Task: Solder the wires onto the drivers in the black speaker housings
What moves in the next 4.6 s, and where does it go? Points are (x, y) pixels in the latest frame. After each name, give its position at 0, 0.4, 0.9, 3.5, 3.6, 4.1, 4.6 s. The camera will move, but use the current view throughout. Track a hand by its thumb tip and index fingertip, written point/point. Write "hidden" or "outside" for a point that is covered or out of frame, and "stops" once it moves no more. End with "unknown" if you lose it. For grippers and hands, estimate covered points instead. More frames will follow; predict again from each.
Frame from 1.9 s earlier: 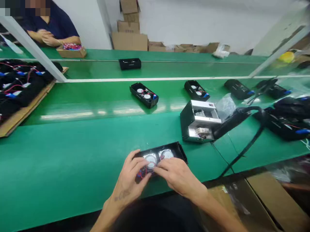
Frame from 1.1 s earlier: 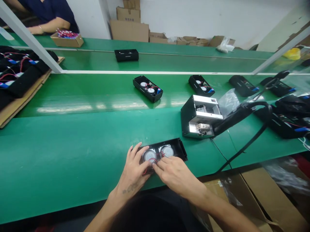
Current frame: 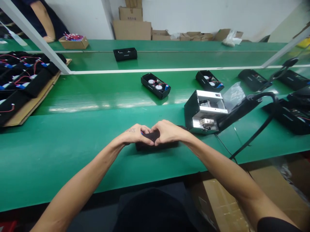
black speaker housing: (157, 140) (157, 139) (157, 139) (159, 133) stops
black corded electric screwdriver: (237, 111) (237, 111) (237, 111) (252, 127) (244, 129) (281, 116) (260, 120)
left hand: (154, 144)/(149, 141) (154, 144)/(148, 141) (153, 144)/(147, 141) (155, 142)/(157, 142) stops
right hand: (155, 145)/(154, 139) (155, 145)/(155, 139) (154, 146)/(153, 138) (238, 121)/(248, 120) (235, 123)/(239, 124) (251, 107)/(261, 108) (222, 115)/(229, 112)

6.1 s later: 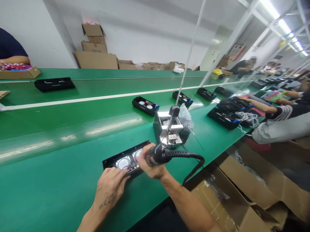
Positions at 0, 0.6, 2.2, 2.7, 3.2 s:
black corded electric screwdriver: (156, 155) (192, 127) hidden (166, 144) (179, 134)
right hand: (137, 159)/(141, 154) (176, 125)/(181, 124) unknown

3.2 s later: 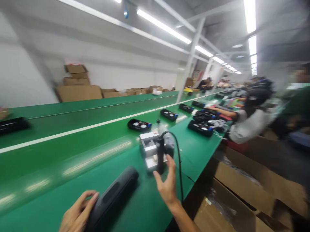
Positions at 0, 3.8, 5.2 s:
black speaker housing: (112, 198) (111, 140) (111, 140)

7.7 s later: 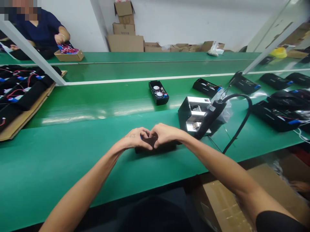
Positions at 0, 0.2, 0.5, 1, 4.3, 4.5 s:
black corded electric screwdriver: (210, 119) (210, 119) (210, 119) (210, 119) (213, 126) (227, 130)
right hand: (155, 149)/(154, 143) (154, 149)/(151, 141) (153, 149)/(151, 142) (153, 149)/(153, 143) (198, 125)/(202, 123) (213, 124)/(216, 124)

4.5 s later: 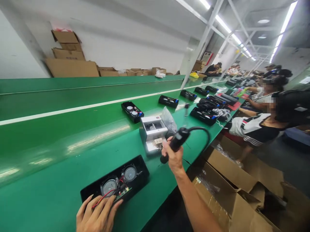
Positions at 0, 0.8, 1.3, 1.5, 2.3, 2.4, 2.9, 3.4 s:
black corded electric screwdriver: (174, 144) (178, 141) (175, 130) (169, 130) (149, 161) (149, 161) (147, 163) hidden
left hand: (109, 207)/(120, 198) (117, 198)/(115, 196) (117, 197)/(115, 194) (117, 196)/(115, 194) stops
right hand: (164, 141)/(168, 140) (163, 141)/(170, 131) (160, 128)/(166, 126) (156, 133)/(161, 128) (133, 168)/(138, 156) (133, 169)/(137, 157) (131, 170)/(136, 160) unknown

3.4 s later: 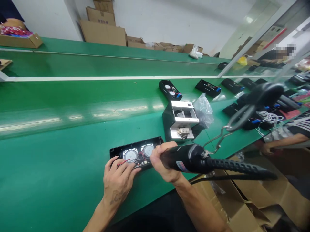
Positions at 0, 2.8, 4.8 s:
black speaker housing: (137, 155) (128, 153) (111, 98)
left hand: (137, 166)/(136, 166) (133, 163)/(132, 161) outside

